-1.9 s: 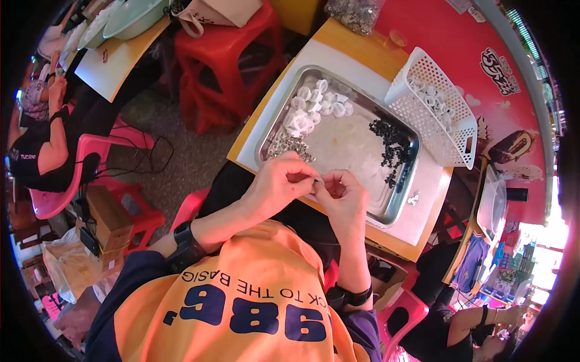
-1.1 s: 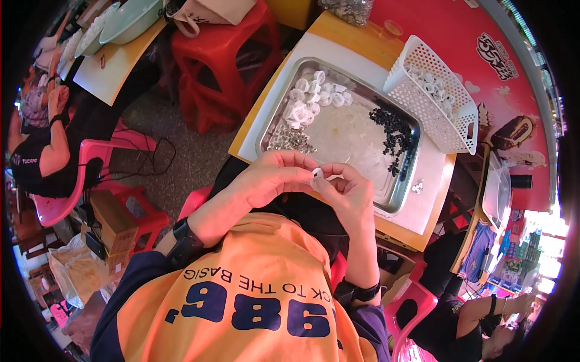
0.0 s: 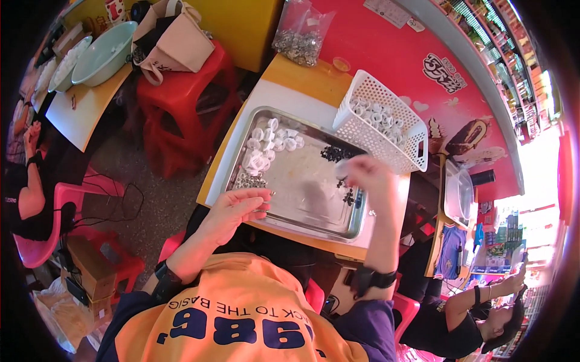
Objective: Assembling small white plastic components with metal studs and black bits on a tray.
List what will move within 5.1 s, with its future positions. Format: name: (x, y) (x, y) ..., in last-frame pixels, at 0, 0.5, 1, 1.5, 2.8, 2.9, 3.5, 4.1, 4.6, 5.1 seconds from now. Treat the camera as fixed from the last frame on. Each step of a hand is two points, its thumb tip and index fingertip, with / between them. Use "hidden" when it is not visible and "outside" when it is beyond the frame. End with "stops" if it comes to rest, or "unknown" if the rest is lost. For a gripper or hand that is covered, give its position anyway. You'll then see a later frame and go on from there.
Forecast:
white plastic cap: hidden (297, 145) (280, 186) (252, 215) (243, 236) (244, 235) (251, 236) (277, 203) (275, 217) (277, 217)
small metal stud: hidden hidden hidden hidden hidden hidden (307, 200) (314, 204) (283, 224) hidden
left hand: (257, 197)/(267, 191) (249, 187)/(259, 184) (260, 183)/(269, 173) (243, 209)/(256, 204) (232, 228)/(249, 228) (233, 228)/(248, 229) (240, 228)/(255, 228) (264, 194)/(280, 191) (262, 205)/(278, 205) (264, 206)/(278, 205)
right hand: (349, 167)/(346, 165) (300, 145)/(303, 139) (288, 185)/(287, 181) (349, 195)/(350, 192) (321, 186)/(319, 179) (306, 192)/(305, 181) (312, 203)/(312, 197) (319, 205)/(317, 199) (288, 224)/(289, 218) (287, 221)/(289, 216)

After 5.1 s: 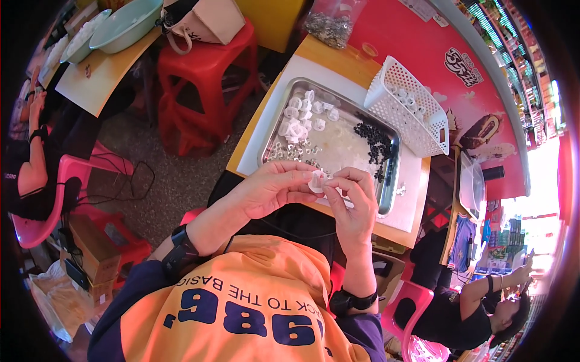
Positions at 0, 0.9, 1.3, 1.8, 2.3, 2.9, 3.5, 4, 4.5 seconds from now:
white plastic cap: (318, 182) (318, 182) (312, 185) (313, 184) (315, 188) (320, 194) (318, 195) (319, 195) (302, 166)
left hand: (305, 171)/(318, 170) (305, 177)/(320, 173) (306, 183)/(319, 179) (311, 183)/(319, 180) (313, 184)/(321, 185) (318, 191)/(327, 187) (317, 192)/(327, 190) (313, 189)/(326, 187) (291, 159)/(307, 156)
right hand: (329, 186)/(332, 180) (318, 196)/(320, 183) (316, 198)/(315, 186) (316, 202)/(315, 189) (314, 205)/(314, 193) (319, 209)/(316, 197) (316, 211)/(315, 202) (317, 208)/(321, 198) (377, 175)/(378, 174)

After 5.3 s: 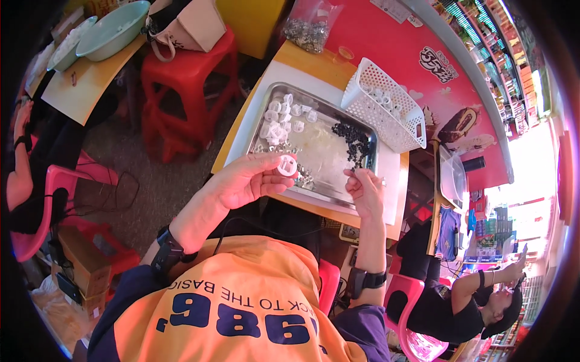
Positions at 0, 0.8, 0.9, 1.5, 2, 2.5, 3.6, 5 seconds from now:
white plastic cap: (286, 166) (294, 192) (295, 193) (296, 197) (291, 204) (296, 210) (297, 184) (301, 180)
small black bit: (353, 170) (339, 194) (330, 197) (312, 197) (297, 201) (300, 208) hidden hidden
left hand: (275, 154)/(291, 157) (282, 178)/(293, 179) (284, 180)/(293, 181) (289, 174)/(298, 192) (292, 184)/(294, 197) (300, 193)/(299, 201) (289, 185)/(295, 177) (292, 177)/(298, 172)
right hand: (356, 169)/(353, 171) (345, 196)/(343, 185) (334, 200)/(335, 188) (313, 199)/(317, 189) (305, 204)/(309, 197) (304, 199)/(304, 191) (298, 182)/(303, 182) (302, 180)/(306, 173)

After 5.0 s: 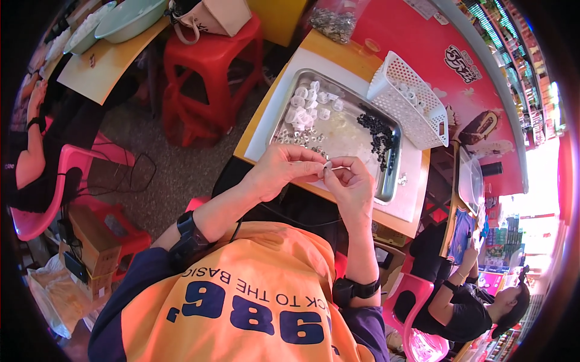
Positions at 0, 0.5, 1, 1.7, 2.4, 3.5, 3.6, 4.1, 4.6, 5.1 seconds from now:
white plastic cap: (326, 168) (328, 170) (391, 139) hidden hidden hidden hidden hidden hidden hidden
white plastic cap: (338, 105) (338, 105) (338, 105) (341, 117) (340, 139) (313, 143) (311, 141) (313, 141) (329, 146) (330, 147)
small metal stud: hidden hidden hidden hidden hidden hidden hidden (326, 161) (351, 152) (353, 150)
left hand: (317, 164)/(323, 160) (320, 171)/(324, 166) (304, 153)/(313, 150) (290, 140)/(300, 137) (329, 140)/(326, 136) (300, 142)/(309, 134) (297, 139)/(307, 134) (297, 138)/(308, 138) (314, 143)/(323, 144) (314, 144)/(323, 146)
right hand: (327, 168)/(331, 162) (326, 170)/(332, 166) (396, 138)/(396, 136) (341, 121)/(343, 116) (336, 147)/(333, 144) (358, 157)/(357, 151) (350, 163)/(349, 158) (332, 165)/(332, 159) (356, 151)/(351, 145) (358, 150)/(350, 144)

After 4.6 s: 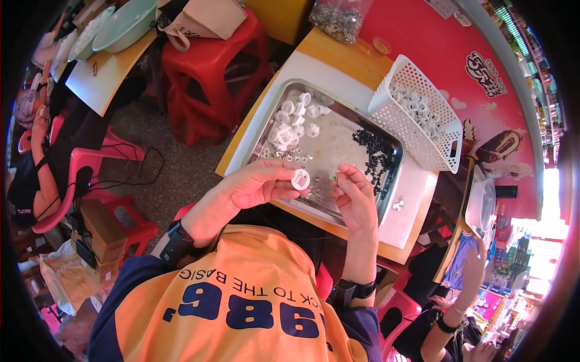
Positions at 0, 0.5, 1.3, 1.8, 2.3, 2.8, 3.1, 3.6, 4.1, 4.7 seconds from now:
small metal stud: (336, 176) (338, 175) (317, 179) hidden hidden hidden hidden hidden hidden hidden
left hand: (290, 170)/(303, 169) (291, 170)/(302, 171) (295, 171)/(307, 171) (296, 172)/(305, 166) (299, 176)/(309, 171) (301, 175)/(310, 173) (302, 178)/(309, 178) (301, 180)/(308, 179) (292, 175)/(304, 173) (286, 172)/(298, 170)
right hand: (341, 177)/(337, 169) (344, 176)/(337, 168) (319, 183)/(322, 176) (313, 189)/(315, 178) (308, 190)/(310, 179) (307, 194)/(309, 181) (304, 196)/(307, 188) (306, 195)/(305, 186) (319, 190)/(325, 180) (353, 177)/(356, 175)

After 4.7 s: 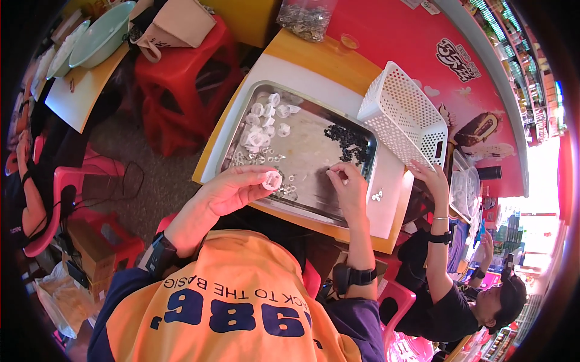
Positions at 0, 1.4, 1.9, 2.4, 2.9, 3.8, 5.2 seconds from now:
white plastic cap: (272, 180) (280, 187) (277, 187) (276, 189) (276, 190) (276, 196) (280, 190)
small black bit: (327, 169) (302, 185) (303, 185) (304, 186) (305, 187) hidden (281, 188)
left hand: (260, 173)/(273, 170) (269, 173)/(280, 176) (268, 172)/(278, 176) (267, 171)/(279, 179) (270, 169)/(277, 182) (272, 173)/(277, 186) (274, 186)/(284, 182)
right hand: (330, 173)/(332, 170) (303, 189)/(302, 177) (305, 188)/(303, 171) (310, 186)/(306, 179) (310, 187)/(306, 179) (286, 194)/(288, 187) (284, 186)/(289, 185)

